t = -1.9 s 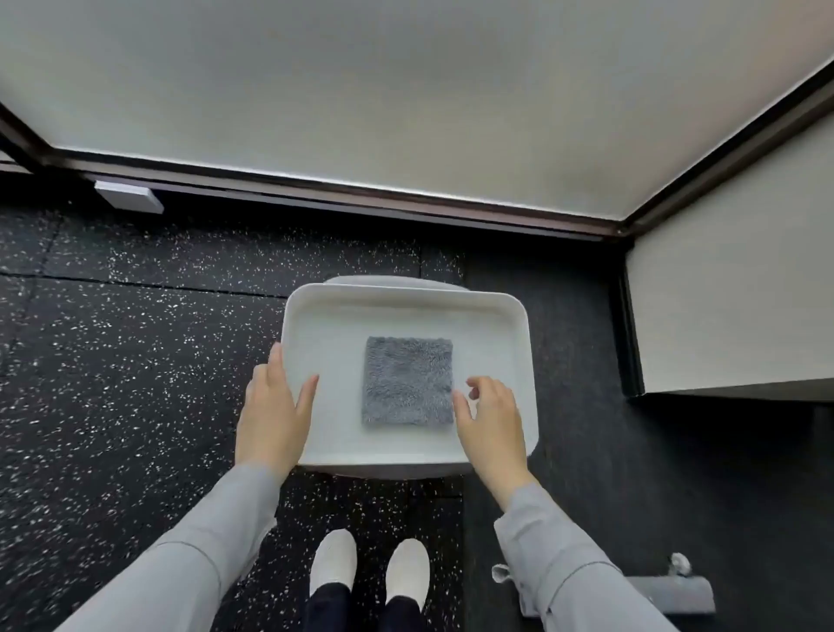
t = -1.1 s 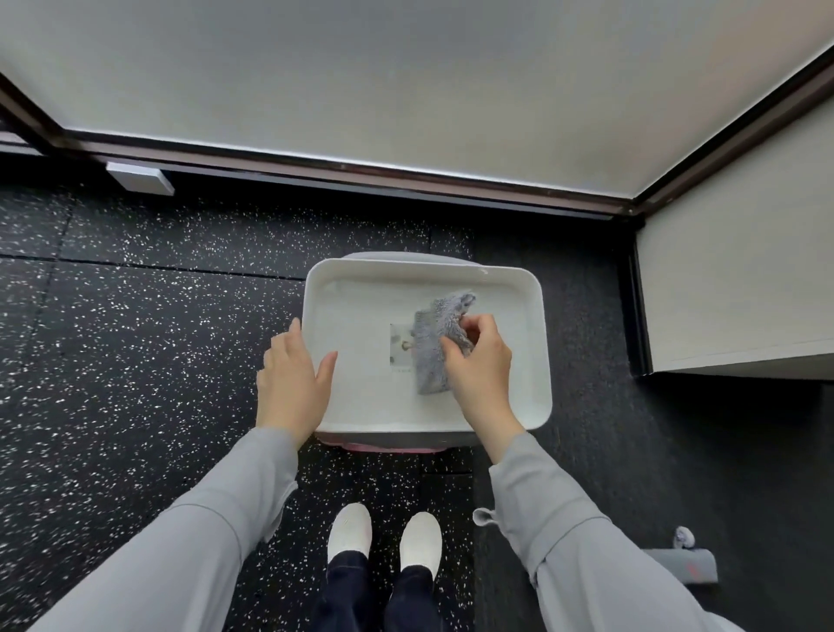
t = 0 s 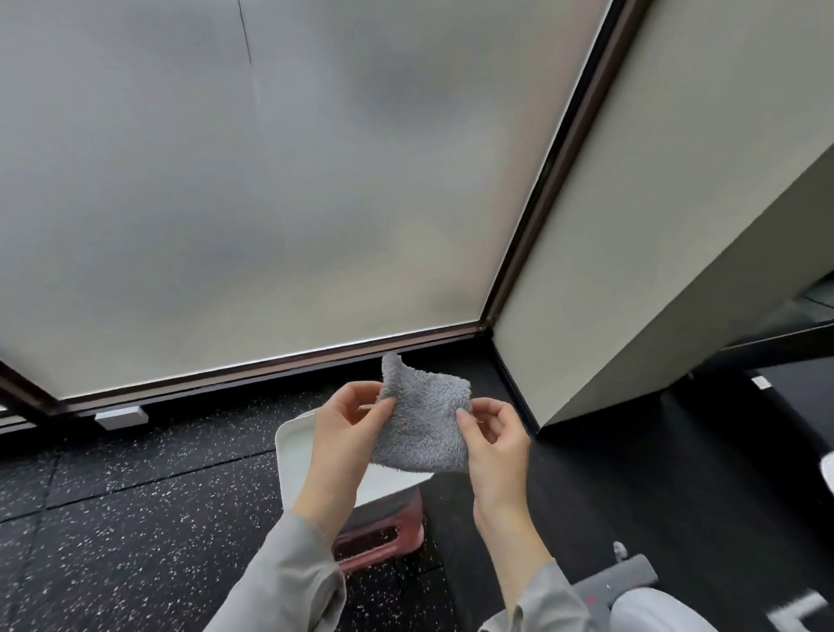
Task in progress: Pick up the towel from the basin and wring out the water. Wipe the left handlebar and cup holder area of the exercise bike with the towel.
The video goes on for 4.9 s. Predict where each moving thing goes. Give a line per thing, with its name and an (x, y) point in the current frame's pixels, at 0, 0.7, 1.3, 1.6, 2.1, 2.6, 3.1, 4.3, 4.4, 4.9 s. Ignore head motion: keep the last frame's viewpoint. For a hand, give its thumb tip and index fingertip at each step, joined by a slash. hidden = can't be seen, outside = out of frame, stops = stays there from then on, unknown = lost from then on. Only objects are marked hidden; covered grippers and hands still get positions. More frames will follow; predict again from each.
gray fluffy towel: (421, 420) (696, 586) outside outside outside outside outside outside outside outside
left hand: (394, 399)/(395, 393) (628, 558)/(691, 563) outside outside outside outside outside outside outside outside
right hand: (459, 411)/(468, 405) (677, 577)/(701, 556) outside outside outside outside outside outside outside outside

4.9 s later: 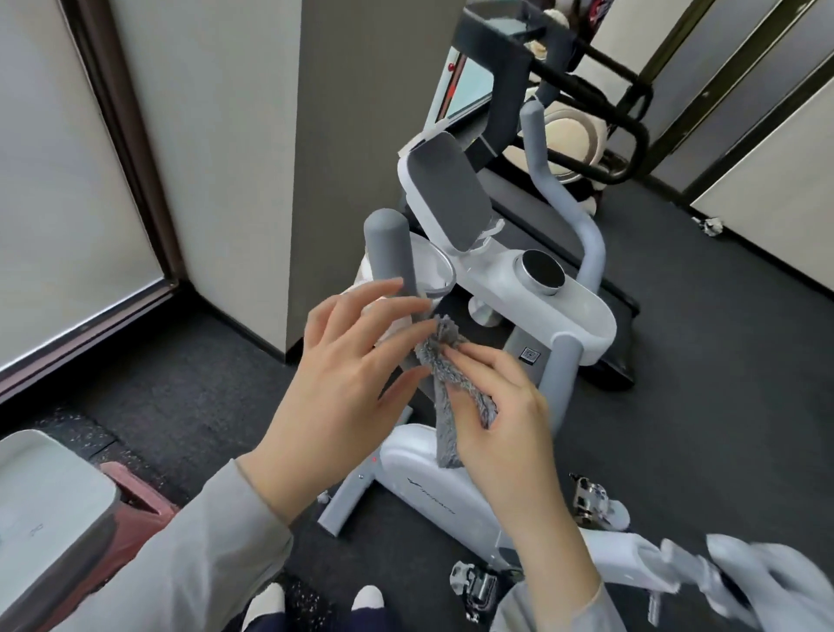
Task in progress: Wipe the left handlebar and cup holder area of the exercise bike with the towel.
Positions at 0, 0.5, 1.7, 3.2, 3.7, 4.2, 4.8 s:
gray fluffy towel: (448, 378) (531, 426) (589, 374) hidden (497, 377) (462, 371) (525, 419)
left hand: (424, 363)/(433, 326) (481, 405)/(452, 369) (489, 403)/(449, 357) (367, 352)/(389, 316) (417, 364)/(427, 315) (425, 372)/(429, 319) (507, 413)/(486, 394)
right hand: (455, 385)/(439, 341) (542, 435)/(525, 399) (583, 390)/(594, 365) unknown

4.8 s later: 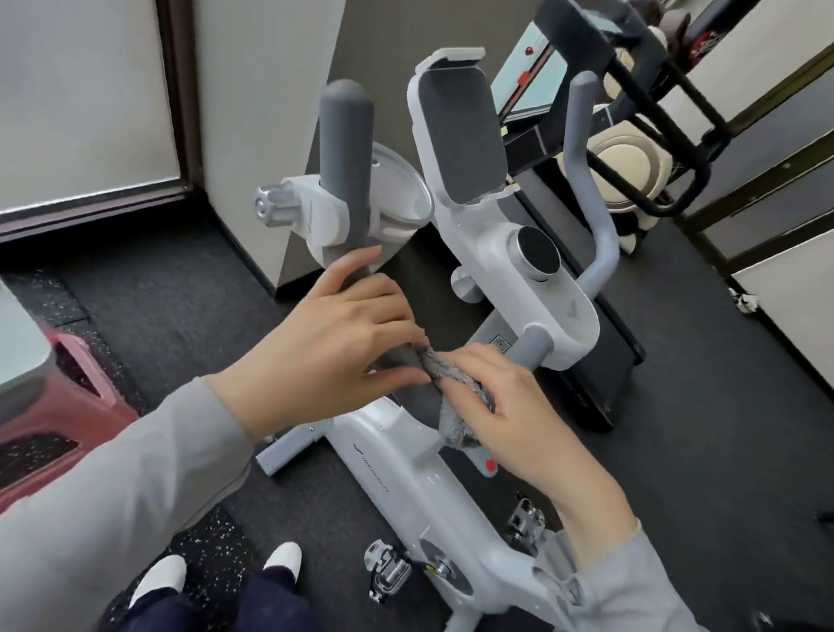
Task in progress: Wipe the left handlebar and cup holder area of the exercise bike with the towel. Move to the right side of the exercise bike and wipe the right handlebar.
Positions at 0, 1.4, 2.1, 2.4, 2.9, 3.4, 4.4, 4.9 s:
gray fluffy towel: (453, 388) (508, 356) (484, 595) outside outside hidden outside outside
left hand: (430, 370)/(418, 347) (433, 359)/(418, 351) (355, 583)/(374, 524) outside/(335, 628) outside outside outside outside
right hand: (441, 377)/(419, 364) (525, 366)/(508, 341) (497, 623)/(497, 576) outside outside unknown

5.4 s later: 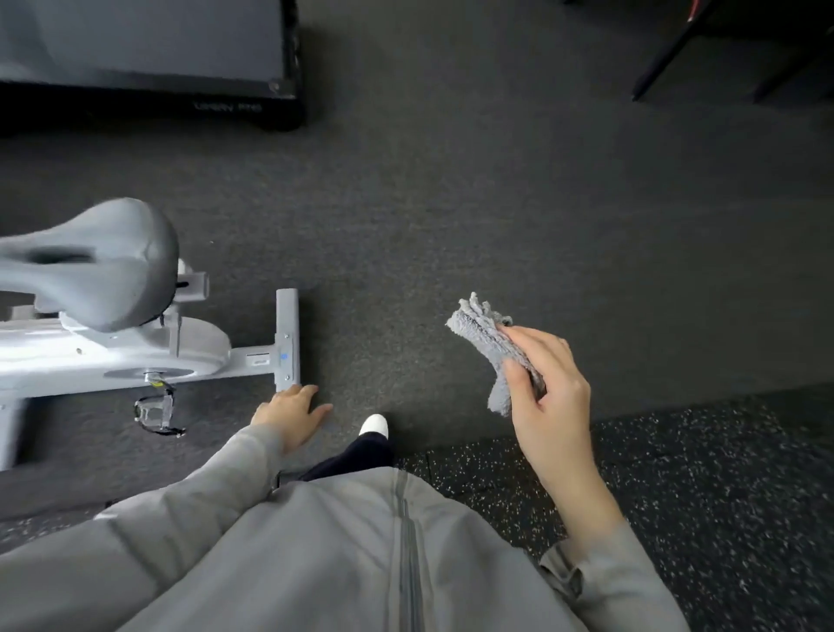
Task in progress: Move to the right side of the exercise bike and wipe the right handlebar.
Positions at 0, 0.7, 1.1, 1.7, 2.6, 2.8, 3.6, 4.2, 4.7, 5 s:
gray fluffy towel: (493, 347) (456, 76) outside outside outside outside outside outside outside outside
left hand: (327, 405)/(313, 387) (350, 237)/(323, 233) (333, 170)/(301, 174) (237, 100)/(218, 122) (123, 77)/(124, 109) (84, 89)/(88, 122) outside outside outside outside
right hand: (513, 359)/(502, 328) (473, 81)/(456, 59) outside outside outside outside outside outside outside outside

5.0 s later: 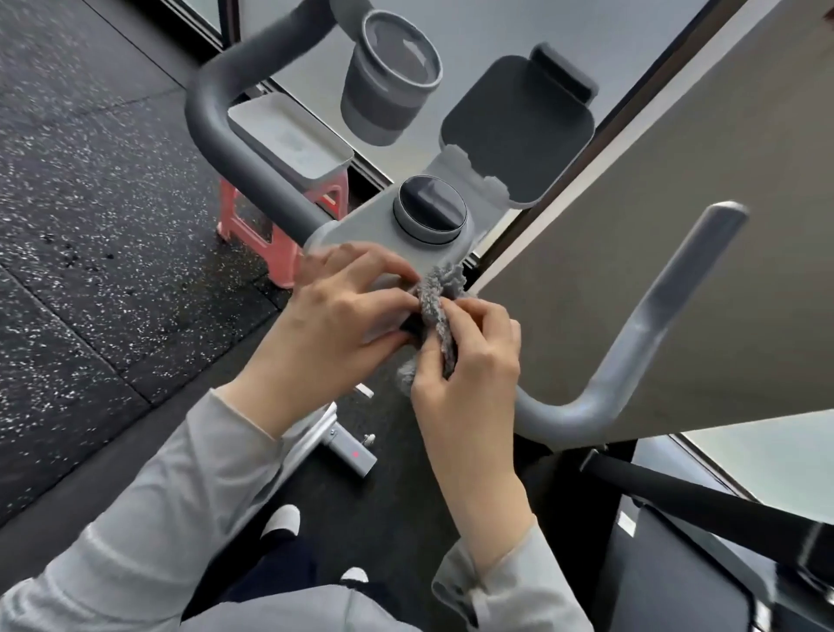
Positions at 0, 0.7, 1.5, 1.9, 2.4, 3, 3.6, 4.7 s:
gray fluffy towel: (435, 319) (590, 394) (690, 256) (749, 196) (742, 247) (694, 293) (638, 390) (417, 381)
left hand: (412, 329)/(413, 310) (567, 416)/(540, 380) (666, 404)/(640, 346) (667, 410)/(650, 351) (660, 412)/(649, 347) (660, 413)/(639, 354) (550, 441)/(539, 376) (419, 343)/(436, 313)
right hand: (438, 334)/(440, 297) (607, 430)/(598, 389) (706, 280)/(702, 251) (751, 187)/(738, 175) (735, 248)/(754, 219) (688, 299)/(704, 271) (631, 395)/(647, 361) (441, 365)/(447, 350)

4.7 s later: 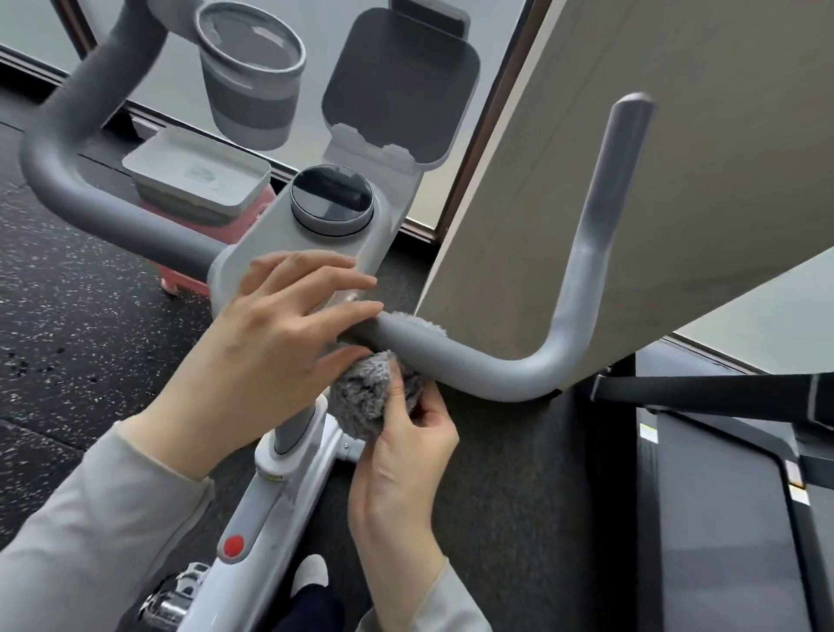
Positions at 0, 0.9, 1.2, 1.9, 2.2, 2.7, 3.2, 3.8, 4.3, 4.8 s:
gray fluffy towel: (375, 383) (458, 296) (412, 317) (526, 352) (534, 328) (566, 241) (600, 116) (580, 157) (612, 258) (579, 445)
left hand: (362, 345)/(371, 308) (369, 354)/(356, 314) (371, 354)/(354, 311) (475, 394)/(459, 356) (481, 387)/(466, 349) (480, 388)/(465, 352) (482, 393)/(470, 362) (480, 392)/(469, 357) (476, 394)/(462, 351) (442, 431)/(442, 355)
right hand: (392, 359)/(399, 340) (445, 299)/(444, 258) (377, 308)/(367, 309) (512, 352)/(493, 354) (542, 334)/(523, 334) (589, 240)/(558, 234) (623, 118)/(590, 103) (620, 153)/(578, 149) (617, 274)/(601, 239) (585, 452)/(578, 415)

